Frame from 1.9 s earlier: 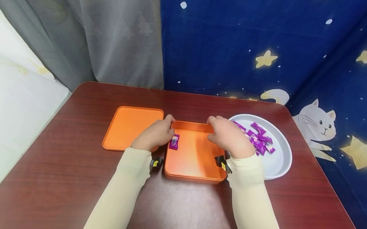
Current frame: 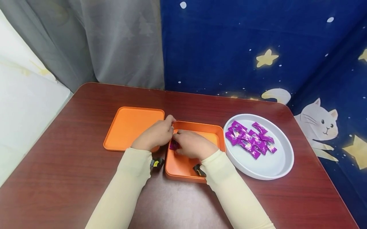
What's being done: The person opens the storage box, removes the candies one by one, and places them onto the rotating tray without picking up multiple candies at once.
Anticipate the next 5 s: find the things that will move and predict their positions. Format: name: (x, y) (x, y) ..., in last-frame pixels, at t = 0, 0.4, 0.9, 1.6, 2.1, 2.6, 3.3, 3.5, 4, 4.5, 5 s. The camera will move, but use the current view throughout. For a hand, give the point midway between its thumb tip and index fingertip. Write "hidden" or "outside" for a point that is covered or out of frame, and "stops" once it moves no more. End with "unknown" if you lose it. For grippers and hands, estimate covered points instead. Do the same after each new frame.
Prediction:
purple wrapped candy: (174, 144) (177, 151) (181, 150) (181, 145) (182, 145) (183, 145) (183, 143) (186, 140) (191, 139) (198, 135) (214, 130)
right hand: (173, 147) (175, 153) (178, 148) (180, 146) (180, 146) (182, 146) (182, 144) (184, 141) (190, 140) (195, 138) (210, 132)

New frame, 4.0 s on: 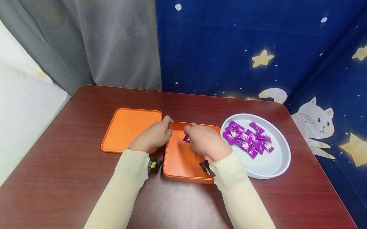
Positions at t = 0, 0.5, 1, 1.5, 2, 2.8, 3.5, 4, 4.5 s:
purple wrapped candy: (188, 139) (195, 135) (211, 129) (219, 128) (228, 126) (245, 128) stops
right hand: (186, 140) (192, 138) (206, 132) (214, 130) (224, 128) (239, 130) stops

